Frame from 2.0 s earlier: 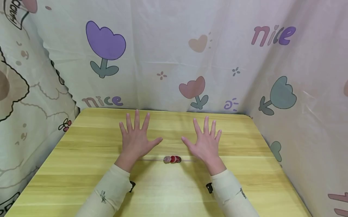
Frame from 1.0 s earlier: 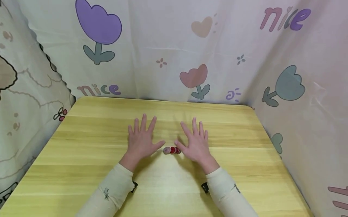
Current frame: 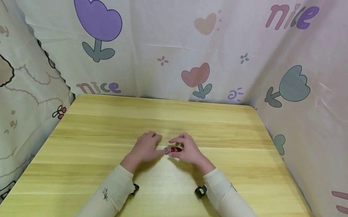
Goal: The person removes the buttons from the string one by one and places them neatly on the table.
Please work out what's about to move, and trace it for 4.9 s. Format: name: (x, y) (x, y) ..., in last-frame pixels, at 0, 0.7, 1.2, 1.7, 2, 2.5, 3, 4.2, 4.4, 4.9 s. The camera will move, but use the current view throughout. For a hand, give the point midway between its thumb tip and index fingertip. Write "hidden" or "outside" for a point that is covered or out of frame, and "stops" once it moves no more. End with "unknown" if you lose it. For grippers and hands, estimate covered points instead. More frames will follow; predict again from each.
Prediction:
mauve round button: (166, 151) (167, 152) (167, 151) (168, 149) (171, 146) (174, 145) (173, 145) (165, 144) (164, 145) (160, 144)
left hand: (161, 145) (159, 154) (159, 151) (160, 149) (164, 150) (173, 149) (172, 148) (163, 148) (162, 148) (158, 148)
right hand: (166, 150) (166, 155) (167, 155) (167, 152) (170, 150) (173, 149) stops

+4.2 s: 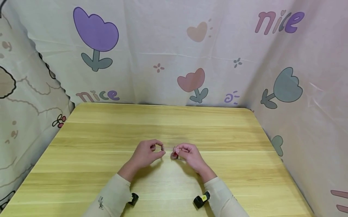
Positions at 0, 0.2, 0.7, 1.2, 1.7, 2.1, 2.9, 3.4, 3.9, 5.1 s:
mauve round button: (163, 148) (162, 149) (158, 149) (154, 148) (149, 148) (144, 148) (139, 151) (139, 153) (141, 155) hidden
left hand: (160, 152) (160, 152) (155, 152) (151, 151) (146, 151) (141, 151) (135, 154) (136, 158) (137, 157) (147, 153)

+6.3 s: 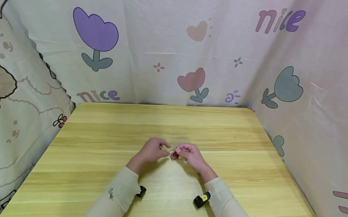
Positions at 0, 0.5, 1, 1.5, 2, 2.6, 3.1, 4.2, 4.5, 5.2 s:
mauve round button: hidden hidden hidden (174, 150) (172, 150) (168, 149) (163, 148) (152, 146) (149, 146) (143, 145)
left hand: (167, 153) (169, 154) (167, 153) (173, 153) (171, 153) (165, 153) (160, 152) (149, 150) (146, 149) (140, 149)

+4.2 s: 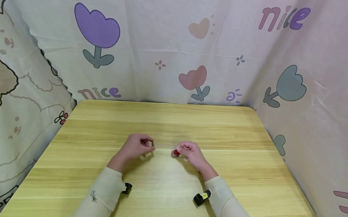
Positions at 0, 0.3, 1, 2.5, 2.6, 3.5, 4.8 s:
mauve round button: (153, 144) (150, 144) (144, 143) (130, 151) (130, 151) (131, 152) hidden
left hand: (150, 148) (147, 147) (140, 147) (128, 155) (127, 155) (128, 155) (148, 147)

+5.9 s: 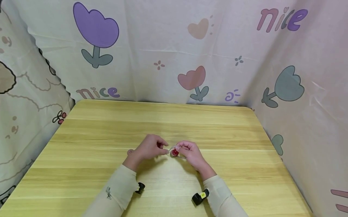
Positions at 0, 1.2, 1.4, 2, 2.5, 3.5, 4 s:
string with red buttons: (175, 153) (175, 154) (176, 154) (175, 152) (174, 152) (177, 145) (177, 144)
left hand: (165, 151) (163, 145) (159, 142) (150, 136) stops

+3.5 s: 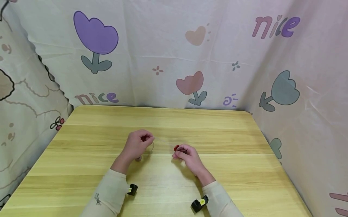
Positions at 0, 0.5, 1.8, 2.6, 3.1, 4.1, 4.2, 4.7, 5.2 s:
left hand: (149, 140) (149, 140) (152, 147) (160, 151) (162, 151) (167, 155) (167, 154) (170, 153) (171, 157)

